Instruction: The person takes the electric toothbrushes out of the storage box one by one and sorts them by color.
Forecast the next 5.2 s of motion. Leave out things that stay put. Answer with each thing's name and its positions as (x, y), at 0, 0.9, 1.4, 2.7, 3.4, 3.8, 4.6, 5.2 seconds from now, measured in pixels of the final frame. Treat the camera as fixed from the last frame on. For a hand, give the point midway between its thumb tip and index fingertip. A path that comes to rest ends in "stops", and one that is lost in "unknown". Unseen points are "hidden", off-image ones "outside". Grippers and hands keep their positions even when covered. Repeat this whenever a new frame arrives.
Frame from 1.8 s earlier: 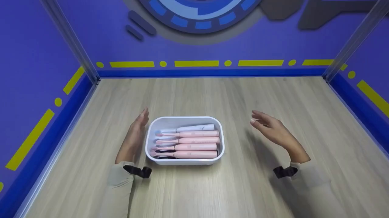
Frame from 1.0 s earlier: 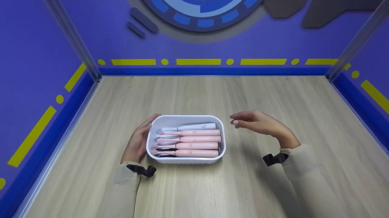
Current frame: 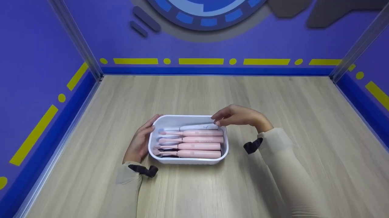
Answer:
right hand: (217, 124) (204, 128) (199, 131) (200, 135) stops

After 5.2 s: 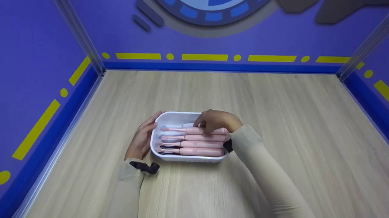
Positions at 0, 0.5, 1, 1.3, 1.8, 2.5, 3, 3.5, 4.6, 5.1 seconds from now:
plain pink electric toothbrush: (195, 131) (195, 130) (194, 129) (195, 128) (195, 127) (195, 126) (196, 124) (196, 122) (200, 114) (204, 106)
right hand: (203, 134) (204, 132) (204, 133) (204, 133) (204, 132) (204, 131) (204, 130) (204, 128) (207, 121) (210, 113)

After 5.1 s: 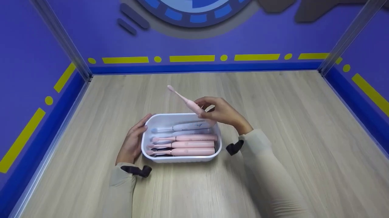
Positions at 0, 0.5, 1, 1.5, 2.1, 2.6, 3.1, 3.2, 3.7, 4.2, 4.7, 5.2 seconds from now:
plain pink electric toothbrush: (193, 106) (199, 98) (205, 90) (210, 88) (220, 88) (224, 90) (227, 93) (226, 93) stops
right hand: (199, 113) (203, 104) (209, 98) (214, 95) (222, 95) (226, 97) (229, 100) stops

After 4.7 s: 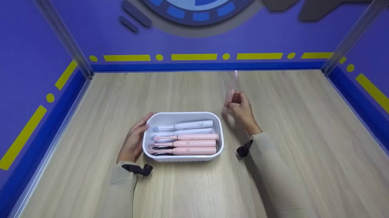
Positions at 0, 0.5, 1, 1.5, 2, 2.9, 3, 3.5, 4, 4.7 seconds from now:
right hand: (231, 102) (230, 102) (233, 101) (236, 99) (238, 102) (221, 113) (218, 114) (209, 125) (206, 131) (201, 135)

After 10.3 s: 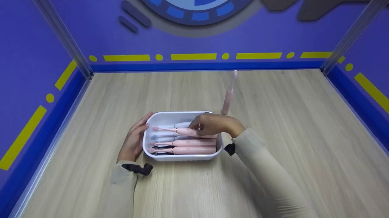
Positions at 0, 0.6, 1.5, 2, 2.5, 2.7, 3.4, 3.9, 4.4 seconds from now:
pink electric toothbrush with metallic ring: (185, 131) (186, 130) (186, 127) (187, 122) (191, 118) (192, 117) (200, 108) (209, 102) (218, 95)
right hand: (197, 135) (197, 133) (198, 131) (197, 128) (200, 124) (201, 124) (208, 116) (215, 111) (223, 105)

